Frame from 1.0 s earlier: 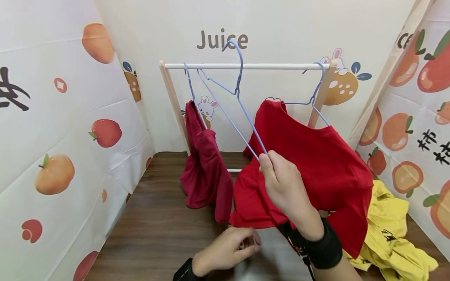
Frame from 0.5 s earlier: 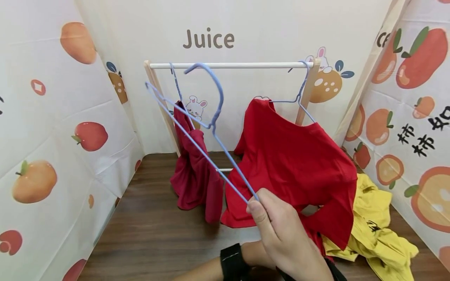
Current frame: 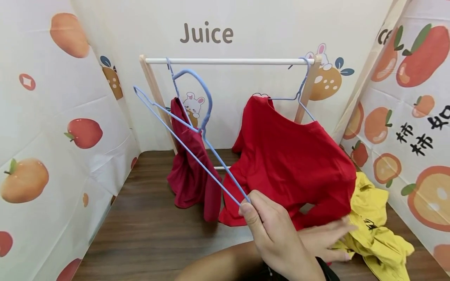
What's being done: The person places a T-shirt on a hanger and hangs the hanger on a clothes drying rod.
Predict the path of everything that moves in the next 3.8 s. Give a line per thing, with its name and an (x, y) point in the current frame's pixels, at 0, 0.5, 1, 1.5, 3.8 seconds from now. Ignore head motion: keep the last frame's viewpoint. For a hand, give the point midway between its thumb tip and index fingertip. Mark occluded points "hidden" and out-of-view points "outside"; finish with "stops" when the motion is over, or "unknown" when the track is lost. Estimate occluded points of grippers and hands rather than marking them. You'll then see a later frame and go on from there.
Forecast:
blue wire hanger: (198, 140) (207, 138) (211, 137) (216, 135) (274, 118)
yellow T-shirt: (373, 228) (364, 222) (365, 222) (374, 237) (203, 222)
right hand: (246, 217) (246, 210) (250, 210) (254, 216) (308, 223)

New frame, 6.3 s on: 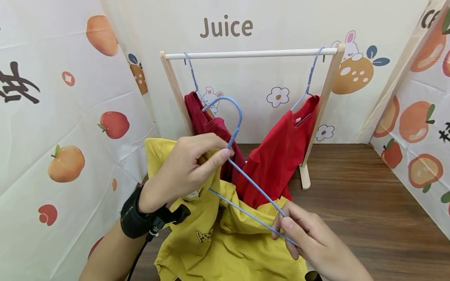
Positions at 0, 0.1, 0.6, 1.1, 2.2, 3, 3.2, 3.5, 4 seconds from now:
blue wire hanger: (231, 165) (226, 163) (218, 149) (231, 152) (174, 158) (217, 184) (224, 188) (226, 192) (209, 183)
yellow T-shirt: (221, 230) (221, 231) (211, 229) (212, 231) (223, 213) (232, 228) (235, 231) (235, 231) (231, 233)
left hand: (227, 154) (221, 147) (211, 134) (228, 140) (166, 154) (213, 183) (221, 189) (222, 193) (207, 183)
right hand: (283, 227) (291, 212) (235, 217) (210, 207) (285, 221) (266, 212) (258, 210) (249, 209) (272, 225)

